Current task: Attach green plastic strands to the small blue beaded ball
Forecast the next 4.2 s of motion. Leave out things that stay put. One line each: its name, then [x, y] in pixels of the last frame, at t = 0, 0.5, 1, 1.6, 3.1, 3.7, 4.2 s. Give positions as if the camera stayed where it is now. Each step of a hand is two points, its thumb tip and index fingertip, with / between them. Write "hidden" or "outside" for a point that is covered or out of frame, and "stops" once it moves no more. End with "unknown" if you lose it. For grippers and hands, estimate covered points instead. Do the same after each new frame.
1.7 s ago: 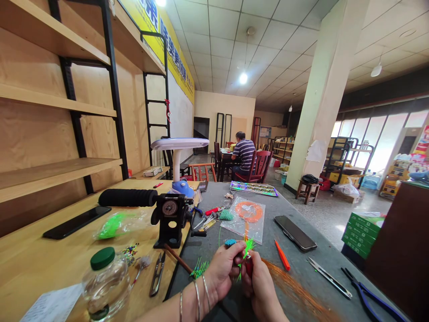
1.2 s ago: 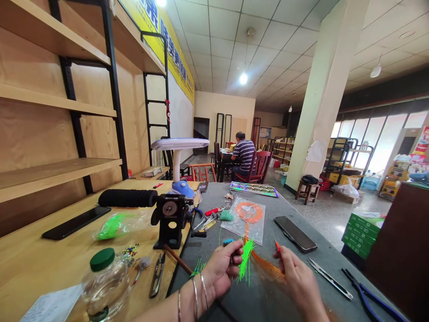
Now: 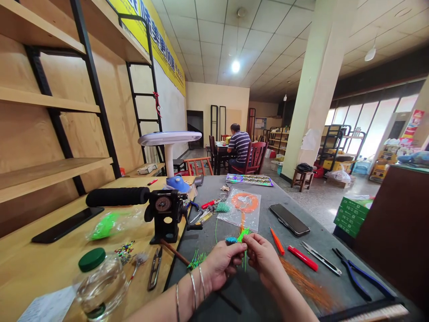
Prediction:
small blue beaded ball: [231, 241] [233, 242] [236, 244] [240, 250] [239, 247] [234, 239] [238, 243]
left hand: [249, 245]/[241, 249] [251, 247]/[243, 252] [254, 253]/[245, 259] [256, 264]/[253, 268] [259, 254]/[253, 258] [254, 247]/[250, 253] [258, 252]/[257, 261]
right hand: [244, 234]/[248, 245] [255, 249]/[254, 247] [260, 278]/[261, 280] [260, 267]/[260, 273] [262, 248]/[258, 249] [263, 255]/[263, 256] [264, 300]/[253, 299]

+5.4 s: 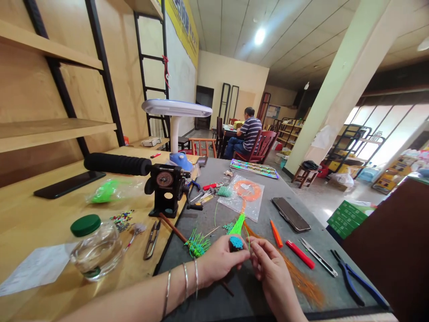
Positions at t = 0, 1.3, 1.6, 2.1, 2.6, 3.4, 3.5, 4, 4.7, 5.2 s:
small blue beaded ball: [236, 242] [226, 233] [226, 232] [228, 233] stops
single green plastic strand: [249, 241] [242, 252] [237, 250] [237, 250] hidden hidden hidden hidden hidden hidden
left hand: [254, 253]/[247, 257] [243, 239]/[238, 243] [242, 240]/[237, 243] [242, 241]/[238, 246] [242, 240]/[238, 247] stops
right hand: [254, 242]/[251, 242] [245, 252]/[248, 263] [235, 248]/[240, 260] stops

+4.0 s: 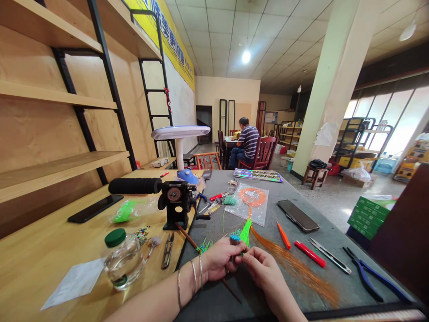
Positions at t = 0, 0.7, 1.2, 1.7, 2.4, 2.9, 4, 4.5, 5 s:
small blue beaded ball: [235, 239] [235, 238] [236, 239] [237, 239] [233, 236] [230, 232] stops
left hand: [249, 244]/[245, 252] [249, 245]/[245, 254] [250, 245]/[244, 253] [250, 246]/[245, 253] [248, 239]/[245, 246] [245, 234]/[243, 241] [243, 231]/[240, 237] stops
right hand: [242, 252]/[248, 263] [241, 253]/[246, 263] [241, 253]/[246, 263] [243, 251]/[245, 262] [243, 248]/[248, 259] [239, 245]/[244, 254] [238, 240]/[243, 249] [236, 239]/[242, 247] [237, 241]/[240, 244]

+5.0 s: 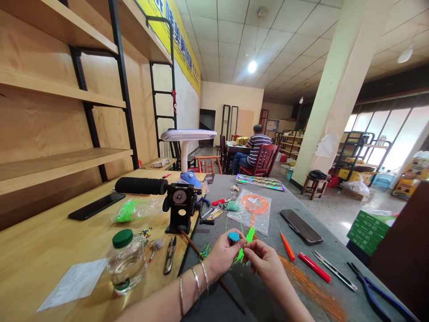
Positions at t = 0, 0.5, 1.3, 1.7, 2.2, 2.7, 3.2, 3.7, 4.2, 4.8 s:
small blue beaded ball: [233, 237] [233, 237] [235, 239] [235, 239] [236, 240] [237, 243] [243, 255] [239, 246] [259, 293] [257, 305]
single green plastic strand: hidden hidden hidden hidden hidden hidden hidden [260, 242] [272, 292] [272, 303]
left hand: [248, 239]/[244, 244] [249, 240]/[245, 244] [249, 241]/[245, 245] [250, 242]/[246, 246] [250, 243]/[246, 247] [251, 247]/[247, 250] [244, 261]/[251, 262] [253, 251]/[254, 253] [274, 297]/[273, 300] [270, 308]/[271, 312]
right hand: [242, 249]/[244, 252] [242, 252]/[244, 253] [245, 253]/[245, 252] [245, 253]/[244, 252] [245, 254]/[243, 254] [246, 256]/[244, 256] [261, 230]/[256, 236] [270, 243]/[263, 241] [280, 296]/[277, 271] [278, 318]/[277, 286]

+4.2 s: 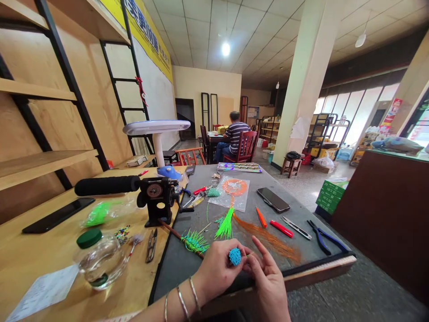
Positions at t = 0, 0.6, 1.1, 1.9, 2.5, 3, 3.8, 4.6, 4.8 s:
small blue beaded ball: [235, 257] [233, 266] [235, 269] [237, 286] [236, 286] [237, 286] [237, 287] [235, 277] [232, 268]
single green plastic strand: [245, 254] [246, 262] [248, 263] [250, 278] [249, 278] [249, 277] [249, 277] [248, 271] [247, 265]
left hand: [246, 257]/[246, 259] [244, 266]/[245, 268] [243, 269]/[244, 271] [245, 288]/[246, 288] [242, 289]/[244, 288] [242, 288]/[244, 287] [243, 288]/[243, 288] [244, 279]/[244, 283] [245, 272]/[241, 276]
right hand: [251, 255]/[251, 238] [250, 271]/[251, 249] [251, 270]/[253, 251] [253, 286]/[252, 266] [250, 287]/[251, 268] [250, 288]/[250, 269] [249, 288]/[249, 269] [259, 281]/[253, 262] [259, 281]/[253, 261]

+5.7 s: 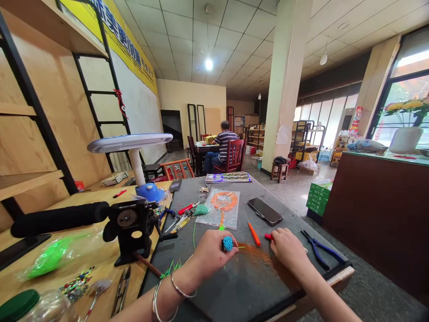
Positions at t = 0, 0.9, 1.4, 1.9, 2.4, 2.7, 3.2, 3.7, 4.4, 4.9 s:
red lighter: [269, 237] [249, 257] [249, 256] [264, 251] [279, 245] stops
small blue beaded ball: [227, 243] [225, 245] [226, 246] [224, 243] [222, 240] [223, 240] [221, 238] [226, 234] [233, 238] [234, 240]
left hand: [236, 250]/[236, 252] [235, 250]/[235, 252] [236, 251]/[235, 252] [236, 250]/[236, 252] [238, 246]/[237, 248] [240, 248]/[237, 251] [243, 243]/[237, 250] [230, 242]/[235, 245] [241, 246]/[241, 253] [243, 250]/[240, 254]
right hand: [275, 239]/[273, 244] [246, 240]/[244, 264] [246, 240]/[245, 263] [263, 229]/[262, 248] [247, 240]/[243, 242] [242, 241]/[240, 242] [241, 241]/[238, 242] [244, 236]/[244, 243] [240, 240]/[240, 245] [238, 241]/[241, 247]

